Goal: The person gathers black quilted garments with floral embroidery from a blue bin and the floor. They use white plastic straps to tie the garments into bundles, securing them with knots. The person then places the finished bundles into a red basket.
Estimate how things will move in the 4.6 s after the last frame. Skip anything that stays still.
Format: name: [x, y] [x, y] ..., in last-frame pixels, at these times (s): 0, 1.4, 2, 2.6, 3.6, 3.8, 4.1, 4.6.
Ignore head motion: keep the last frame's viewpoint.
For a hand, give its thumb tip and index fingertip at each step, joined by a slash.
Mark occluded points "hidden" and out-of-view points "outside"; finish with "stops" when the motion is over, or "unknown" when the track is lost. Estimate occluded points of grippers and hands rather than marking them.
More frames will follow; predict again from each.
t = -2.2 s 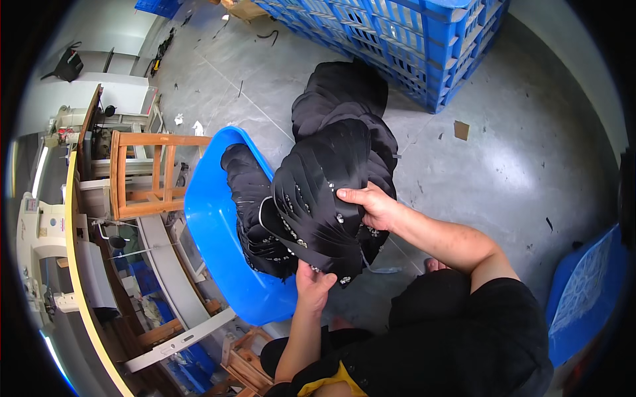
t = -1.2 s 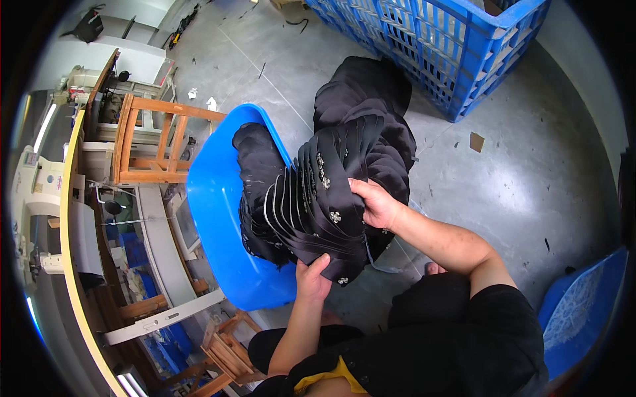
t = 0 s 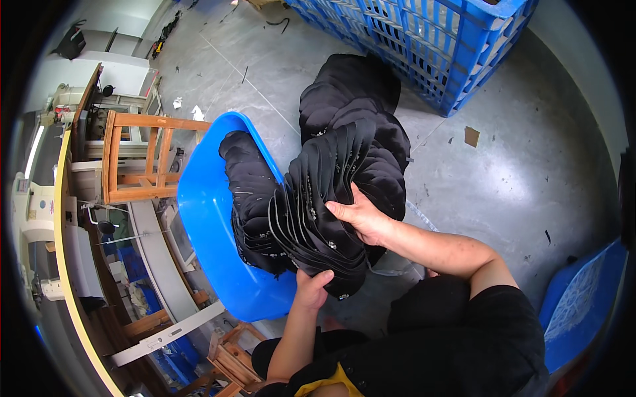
large stack of black floral fabric pieces: [320, 208] [314, 216] [316, 221] [317, 221] [274, 244] [247, 249] [259, 254] [361, 244]
left hand: [331, 274]/[323, 243] [312, 275]/[310, 246] [312, 277]/[313, 247] [322, 268]/[320, 239] [244, 286]/[252, 253] [230, 307]/[234, 266] [248, 311]/[244, 269] [380, 305]/[368, 267]
right hand: [328, 201]/[332, 178] [345, 190]/[332, 174] [361, 184]/[343, 177] [330, 192]/[327, 166] [559, 206]/[547, 207] [526, 187]/[528, 180] [389, 273]/[390, 267] [369, 242]/[366, 244]

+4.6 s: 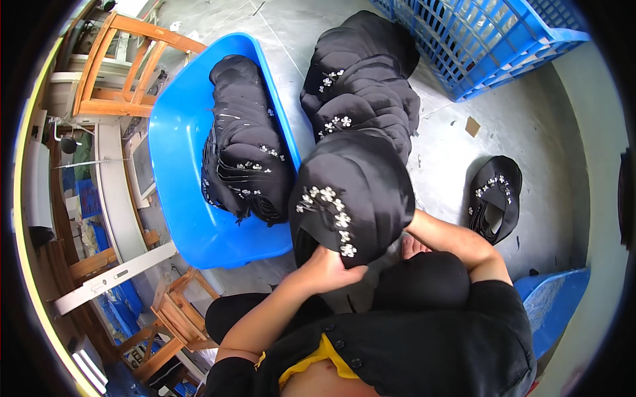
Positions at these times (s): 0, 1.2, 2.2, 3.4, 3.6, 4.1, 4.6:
large stack of black floral fabric pieces: [353, 194] [358, 202] [343, 188] [349, 196] [351, 198] [364, 205] [364, 173]
left hand: [362, 265]/[357, 220] [371, 254]/[368, 234] [369, 216]/[365, 207] [355, 268]/[346, 246] [341, 281]/[325, 254] [385, 258]/[378, 237] [371, 227]/[365, 208]
right hand: [358, 196]/[353, 198] [424, 194]/[424, 190] [377, 198]/[381, 184] [367, 229]/[369, 225] [370, 254]/[362, 252] [522, 217]/[523, 210] [411, 171]/[413, 168]

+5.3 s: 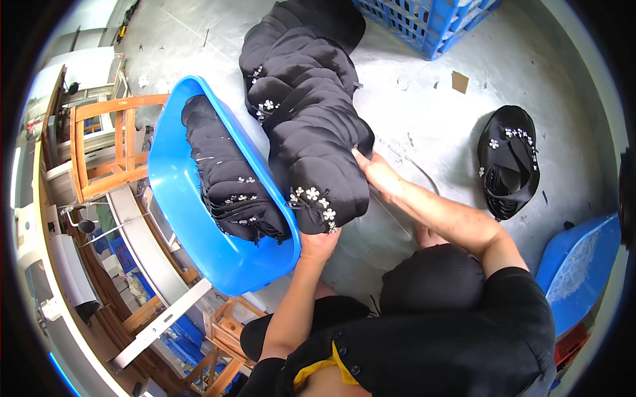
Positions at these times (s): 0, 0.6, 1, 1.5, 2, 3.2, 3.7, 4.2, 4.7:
large stack of black floral fabric pieces: [323, 174] [287, 151] [309, 167] [318, 150] [309, 154] [340, 164] stops
long white plastic strap: [419, 169] [419, 169] [419, 169] [419, 169] hidden [380, 167] [418, 173] [429, 189] [422, 187]
white plastic strap: hidden [341, 169] [358, 219] [339, 222] [317, 225] [349, 141] [333, 129] [336, 198] hidden
left hand: [339, 218]/[326, 196] [304, 195]/[294, 176] [332, 238]/[324, 208] [350, 193]/[333, 180] [322, 256]/[319, 239] [353, 158]/[361, 152] [341, 141]/[348, 134] [321, 218]/[303, 192] [406, 203]/[414, 184]
right hand: [353, 148]/[352, 150] [350, 160]/[359, 160] [326, 170]/[319, 167] [357, 181]/[357, 161] [326, 173]/[316, 155] [396, 181]/[398, 189] [474, 253]/[468, 251] [462, 267]/[445, 253] [465, 288]/[452, 279]

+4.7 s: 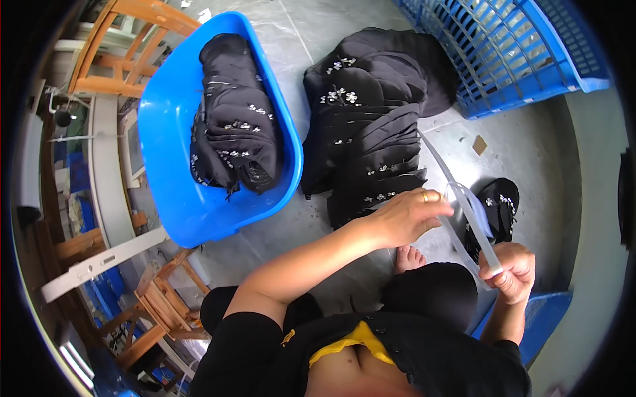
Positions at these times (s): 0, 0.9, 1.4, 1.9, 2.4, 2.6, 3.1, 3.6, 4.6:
small stack of black floral fabric pieces: [495, 210] [497, 218] [540, 235] [445, 222] [442, 220] [472, 222] [503, 201] [443, 142] [443, 142]
long white plastic strap: [465, 208] [449, 174] [476, 179] [399, 219] [399, 221] [437, 192] [412, 95] [388, 107] [341, 117]
white plastic strap: hidden hidden hidden hidden hidden hidden [504, 221] [447, 225] hidden
left hand: [435, 220]/[450, 206] [433, 210]/[431, 205] [449, 179]/[440, 176] [423, 230]/[423, 229] [425, 241]/[434, 234] [420, 221]/[437, 208] [378, 138]/[387, 110] [270, 137]/[290, 103] [386, 230]/[397, 235]
right hand: [495, 281]/[481, 277] [476, 233]/[495, 234] [536, 245]/[535, 237] [460, 243]/[453, 228] [451, 251]/[454, 224] [480, 254]/[485, 230] [461, 210]/[484, 202] [461, 272]/[458, 267] [211, 211]/[203, 197]

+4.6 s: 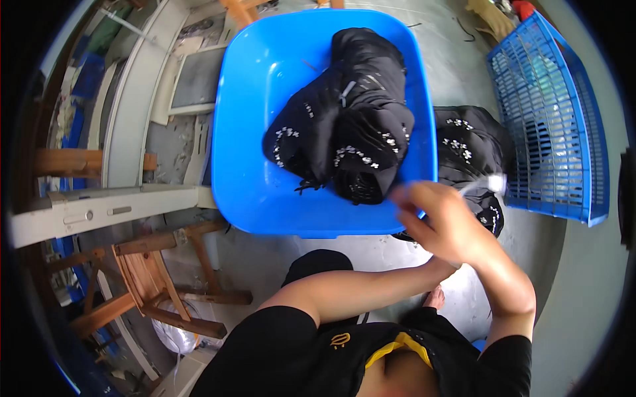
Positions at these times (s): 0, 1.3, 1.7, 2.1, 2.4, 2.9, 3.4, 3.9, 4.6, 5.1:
bundle of black floral fabric pieces: [301, 129] [522, 243] [494, 246] [465, 257] [464, 261] [463, 265] [476, 277] [474, 268] [471, 281] [471, 282]
long white plastic strap: [482, 186] [420, 221] [419, 231] [422, 230] [421, 228] [425, 230] [439, 241] [446, 260] [442, 238] [444, 241]
left hand: [477, 271]/[478, 276] [446, 212]/[453, 215] [439, 230]/[444, 227] [445, 240]/[452, 244] [441, 242]/[447, 245] [450, 245]/[455, 250] [473, 262]/[472, 263] [477, 286]/[483, 278] [468, 243]/[472, 248] [475, 260]/[479, 261]
right hand: [403, 218]/[400, 199] [526, 272]/[521, 249] [496, 273]/[497, 259] [463, 286]/[459, 280] [465, 269]/[464, 267] [455, 282]/[453, 271] [466, 289]/[471, 277] [462, 284]/[465, 284] [463, 279]/[465, 276] [466, 280]/[465, 275]

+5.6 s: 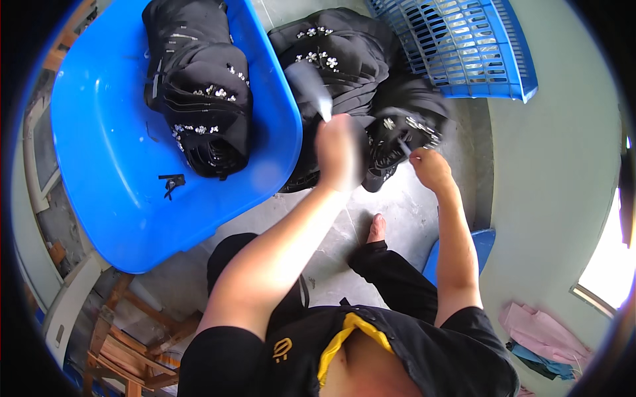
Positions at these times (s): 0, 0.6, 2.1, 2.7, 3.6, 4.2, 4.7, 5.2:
bundle of black floral fabric pieces: [207, 109] [207, 109] [194, 95] [169, 93] [461, 166] [437, 166] [448, 173] [455, 181]
long white plastic strap: [318, 99] [378, 127] [329, 120] [333, 121] [341, 123] [352, 107] hidden hidden
white plastic strap: [405, 149] [413, 204] hidden hidden hidden hidden hidden hidden
left hand: [336, 117]/[350, 122] [390, 160]/[407, 158] [335, 141]/[350, 144] [346, 143]/[353, 149] [343, 130]/[349, 138] [394, 131]/[398, 130] [417, 166]/[414, 156] [427, 165]/[423, 151]
right hand: [415, 160]/[413, 157] [436, 224]/[441, 224] [207, 153]/[216, 110] [209, 132]/[225, 99] [447, 197]/[448, 177] [461, 190]/[437, 164] [463, 200]/[428, 173] [465, 208]/[440, 177]

